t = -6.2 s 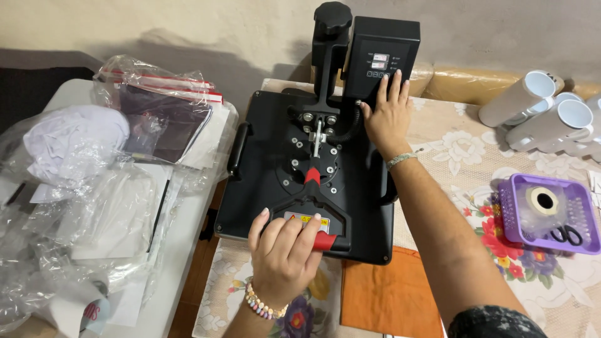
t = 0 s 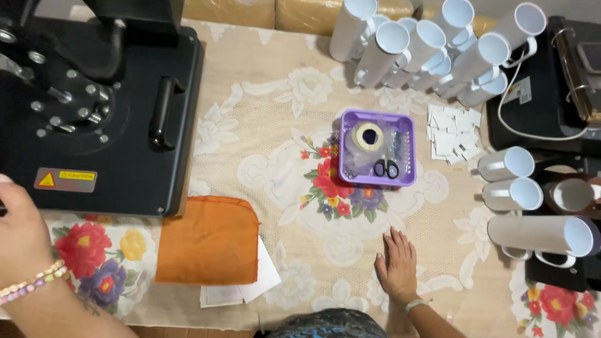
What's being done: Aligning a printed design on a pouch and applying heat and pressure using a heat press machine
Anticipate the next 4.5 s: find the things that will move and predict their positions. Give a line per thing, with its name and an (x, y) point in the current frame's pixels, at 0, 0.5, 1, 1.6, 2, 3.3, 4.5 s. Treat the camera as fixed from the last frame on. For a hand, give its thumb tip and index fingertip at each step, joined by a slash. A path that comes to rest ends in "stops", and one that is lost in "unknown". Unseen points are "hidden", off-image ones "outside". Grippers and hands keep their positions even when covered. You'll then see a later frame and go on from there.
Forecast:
right hand: (380, 255)/(385, 235) (379, 255)/(385, 234) (379, 256)/(384, 235) (380, 255)/(385, 235) (380, 255)/(385, 235) (381, 259)/(387, 238) (132, 231)/(112, 226)

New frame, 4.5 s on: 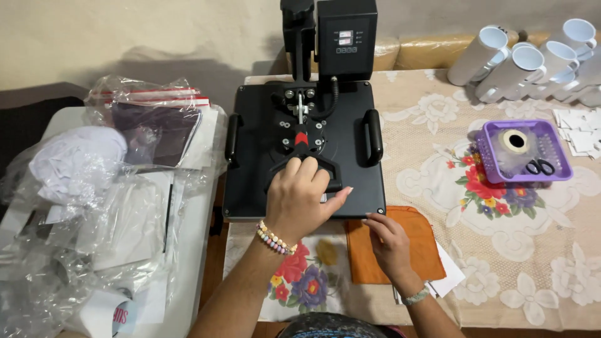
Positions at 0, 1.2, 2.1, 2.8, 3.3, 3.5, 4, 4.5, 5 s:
left hand: (348, 189)/(318, 190) (335, 173)/(323, 187) (351, 180)/(316, 184) (334, 186)/(317, 184) stops
right hand: (371, 226)/(362, 221) (382, 252)/(380, 232) stops

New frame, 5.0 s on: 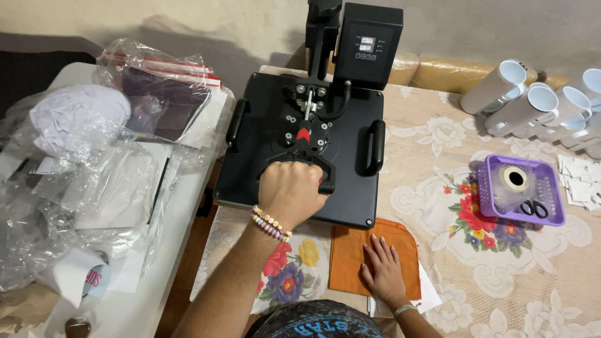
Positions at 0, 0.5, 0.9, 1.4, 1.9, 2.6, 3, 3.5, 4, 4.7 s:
left hand: (328, 191)/(311, 188) (327, 191)/(310, 190) (323, 189)/(313, 185) (324, 194)/(308, 187) (319, 197)/(304, 189) (319, 197)/(303, 189) (316, 197)/(304, 189) (311, 196)/(304, 189) (316, 197)/(304, 188) (318, 195)/(304, 190)

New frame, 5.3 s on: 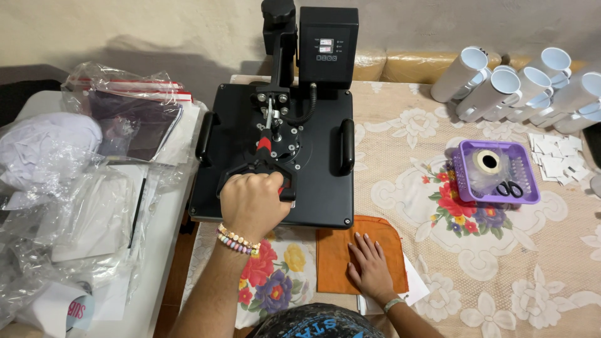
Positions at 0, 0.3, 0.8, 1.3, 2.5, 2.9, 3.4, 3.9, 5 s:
left hand: (285, 203)/(270, 200) (284, 203)/(271, 199) (283, 202)/(270, 199) (289, 202)/(270, 198) (282, 201)/(270, 199) (278, 198)/(273, 197) (272, 200)/(273, 197) (282, 199)/(272, 195) (277, 200)/(269, 199)

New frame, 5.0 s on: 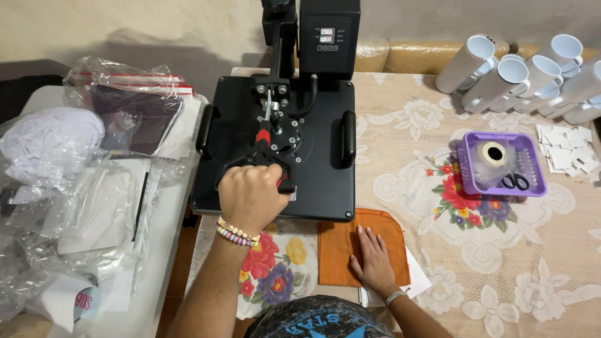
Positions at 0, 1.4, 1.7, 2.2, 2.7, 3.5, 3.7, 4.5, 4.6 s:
left hand: (278, 193)/(269, 192) (288, 189)/(274, 184) (294, 186)/(274, 184) (285, 187)/(275, 185) (286, 186)/(274, 187) (285, 183)/(274, 186) (284, 181)/(275, 186) stops
right hand: (351, 256)/(358, 229) (331, 203)/(337, 183) (334, 137)/(349, 114) (342, 128)/(357, 113) stops

